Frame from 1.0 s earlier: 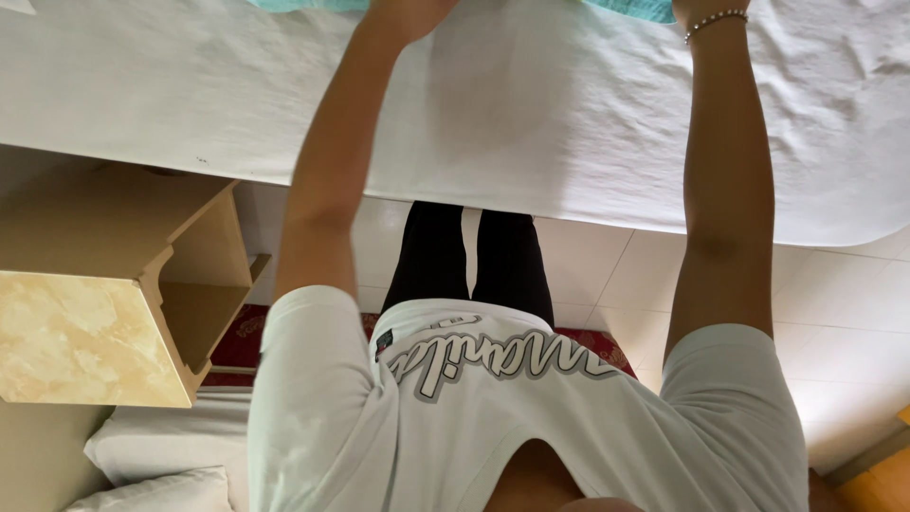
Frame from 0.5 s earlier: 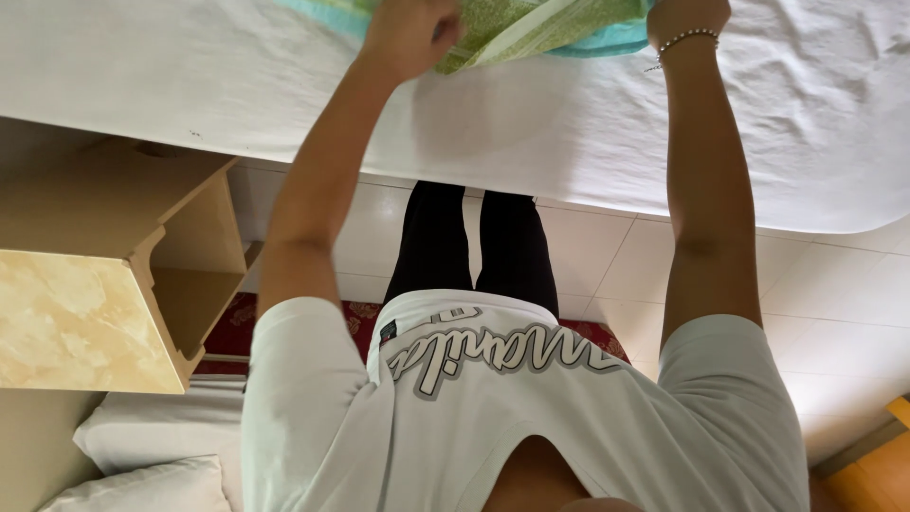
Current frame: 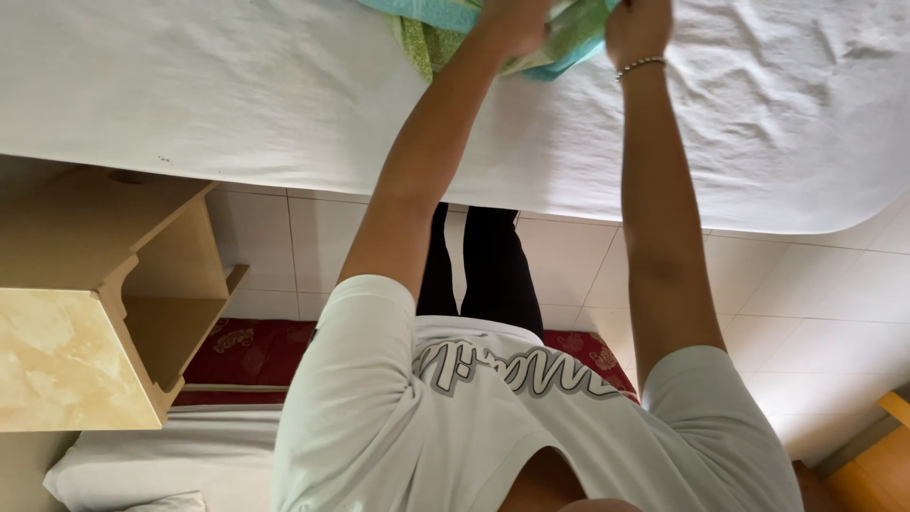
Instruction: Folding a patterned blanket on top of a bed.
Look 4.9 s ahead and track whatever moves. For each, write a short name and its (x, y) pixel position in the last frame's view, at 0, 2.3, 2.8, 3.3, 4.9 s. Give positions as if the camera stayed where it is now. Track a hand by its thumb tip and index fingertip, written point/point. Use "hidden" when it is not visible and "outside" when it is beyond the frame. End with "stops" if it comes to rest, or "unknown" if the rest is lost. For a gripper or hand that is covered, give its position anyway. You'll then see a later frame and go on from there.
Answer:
green and turquoise patterned blanket: (547, 36) outside outside (431, 7) (567, 108)
right hand: outside outside outside outside (670, 129)/(638, 130)

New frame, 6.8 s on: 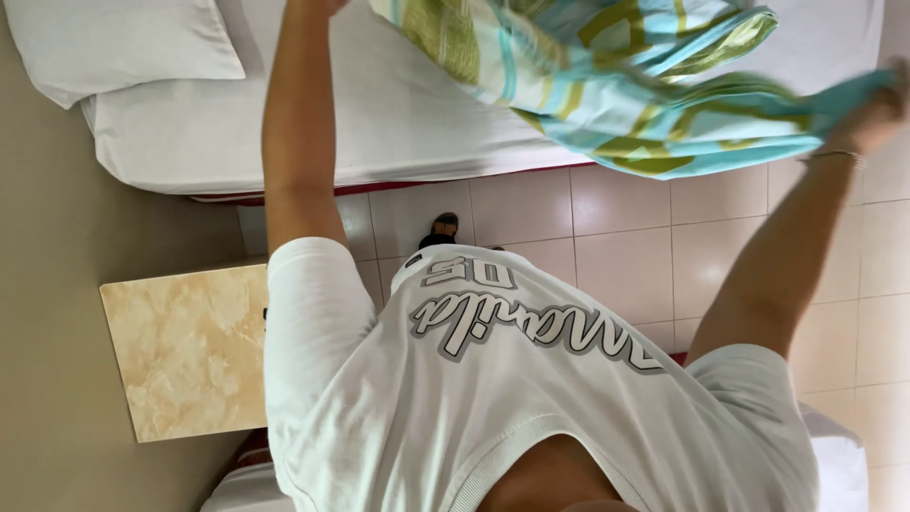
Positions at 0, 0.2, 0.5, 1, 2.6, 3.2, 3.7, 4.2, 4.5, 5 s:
green and turquoise patterned blanket: (597, 78) (571, 89) (551, 104) (542, 94) (518, 80) (523, 76) (507, 83) (519, 31) outside outside
right hand: (861, 73)/(853, 50) (619, 85)/(636, 41) (545, 68)/(551, 57) (591, 52)/(587, 43) (774, 157)/(792, 143) (797, 109)/(808, 98) (733, 144)/(729, 137) (612, 163)/(621, 160) (580, 150)/(594, 150) outside

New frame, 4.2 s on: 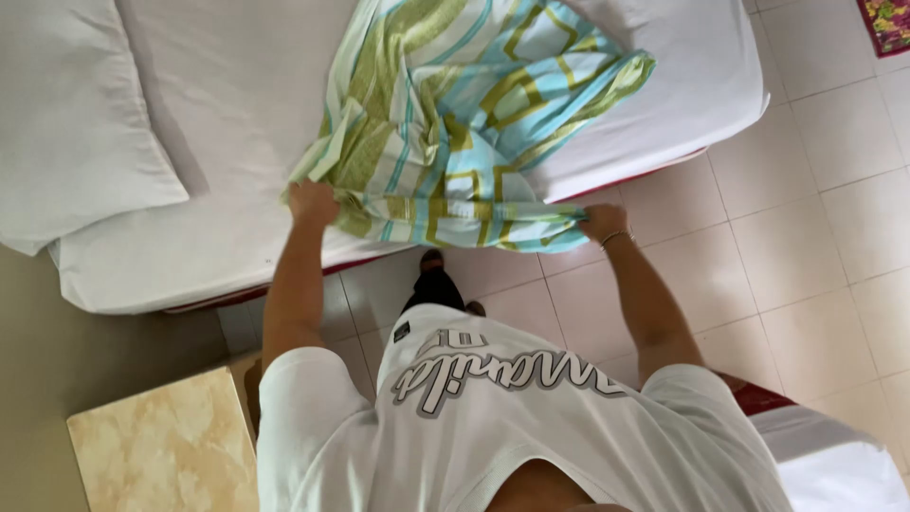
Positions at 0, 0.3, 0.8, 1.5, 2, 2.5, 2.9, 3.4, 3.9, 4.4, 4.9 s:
green and turquoise patterned blanket: (462, 128) (453, 99) (475, 90) outside (503, 38) (490, 195) (498, 215) (482, 132) (461, 65) outside outside
left hand: (337, 204)/(321, 197) (375, 184)/(369, 182) outside outside (249, 185)/(247, 159) (357, 329)/(355, 314) (375, 339)/(371, 326) (343, 279)/(334, 279) (313, 109)/(308, 104) unknown
right hand: (576, 223)/(584, 218) (544, 216)/(558, 212) (583, 6)/(577, 15) outside (816, 101)/(792, 83) (695, 219)/(677, 216) (690, 252)/(680, 241) (680, 215)/(679, 208) (591, 120)/(587, 132) unknown

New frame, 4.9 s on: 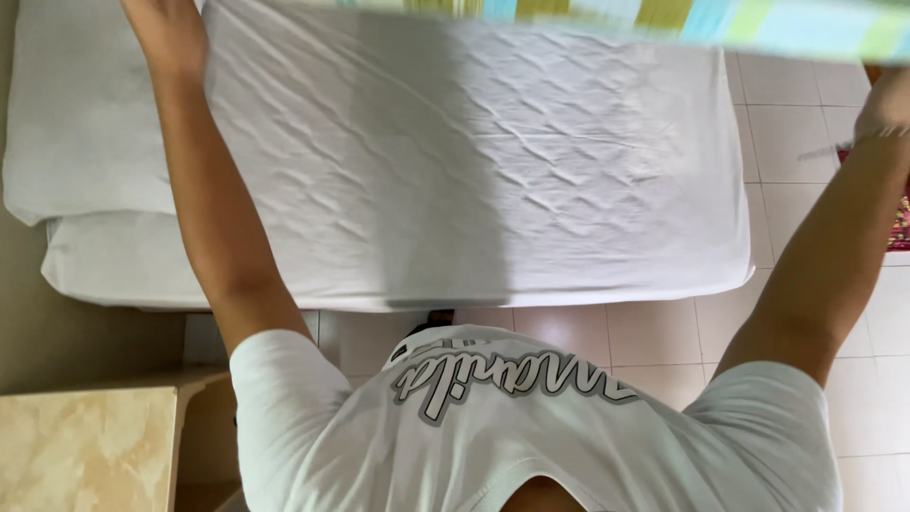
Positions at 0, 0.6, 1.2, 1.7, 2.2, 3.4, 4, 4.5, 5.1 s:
green and turquoise patterned blanket: (626, 17) (491, 208) (494, 227) (500, 228) (497, 231) (491, 233) (484, 240) (481, 137) (481, 137)
left hand: (193, 29)/(203, 6) (334, 318)/(349, 295) (346, 324)/(344, 318) (352, 290)/(352, 297) (352, 298)/(360, 296) (363, 306)/(370, 310) (354, 326)/(358, 329) (391, 386)/(396, 391) (603, 396)/(600, 402)
right hand: (854, 68)/(838, 64) (674, 293)/(661, 272) (652, 298)/(652, 299) (656, 303)/(673, 299) (455, 286)/(456, 273) (387, 324)/(391, 320) (355, 339)/(354, 328) (457, 384)/(453, 382) (670, 467)/(664, 459)

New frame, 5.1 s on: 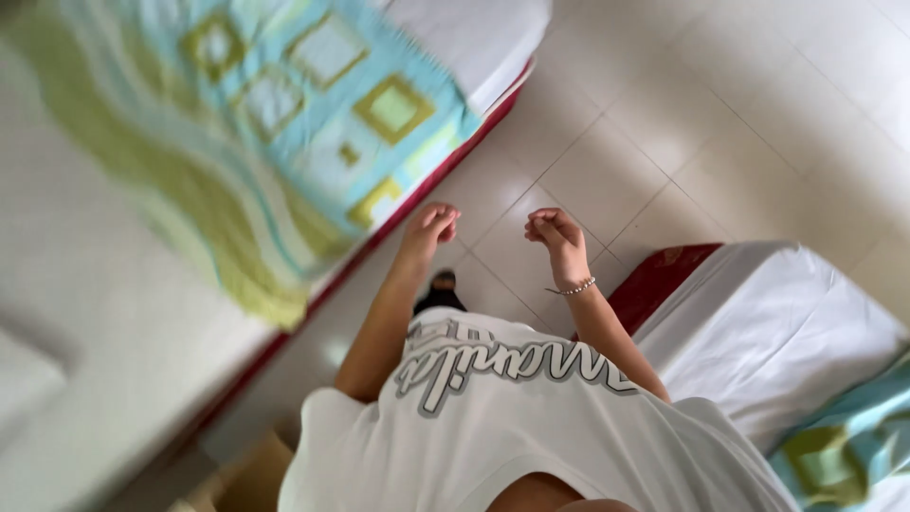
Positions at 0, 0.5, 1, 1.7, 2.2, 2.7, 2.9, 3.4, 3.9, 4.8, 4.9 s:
left hand: (452, 215)/(456, 221) (611, 63)/(610, 73) outside outside outside outside outside outside outside outside outside
right hand: (543, 220)/(536, 217) (676, 137)/(670, 133) outside outside outside outside outside outside outside outside outside

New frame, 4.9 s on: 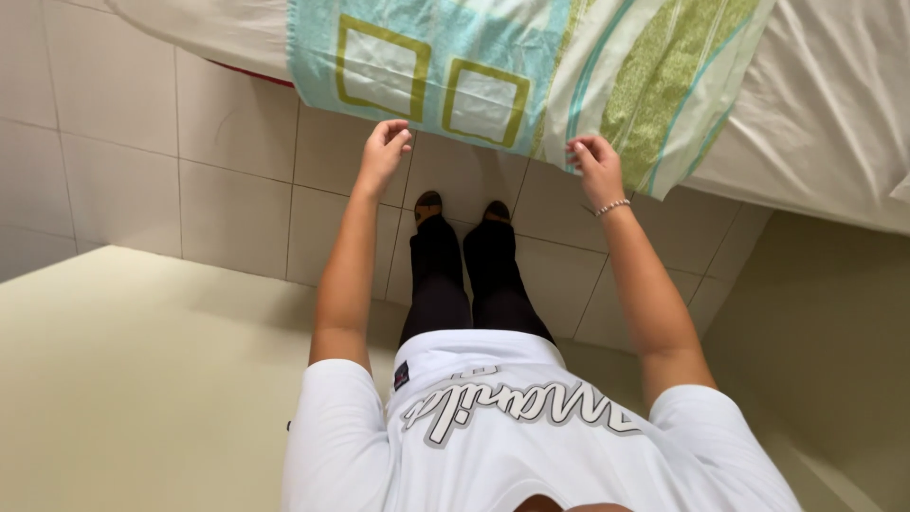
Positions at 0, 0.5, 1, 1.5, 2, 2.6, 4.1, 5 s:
green and turquoise patterned blanket: (526, 78) (536, 97) (537, 88) (527, 87) (522, 84) (544, 77) (597, 83) (596, 121)
left hand: (408, 132)/(409, 124) (340, 103)/(293, 88) (320, 98)/(321, 92) (303, 105)/(308, 115) (323, 119)/(318, 112) (393, 102)/(400, 79) (712, 59)/(718, 53) (502, 127)/(485, 120)
right hand: (576, 144)/(570, 143) (678, 171)/(712, 168) (727, 186)/(718, 191) (719, 198)/(713, 206) (624, 186)/(658, 169) (383, 130)/(398, 92) (638, 176)/(638, 166) (653, 172)/(658, 166)

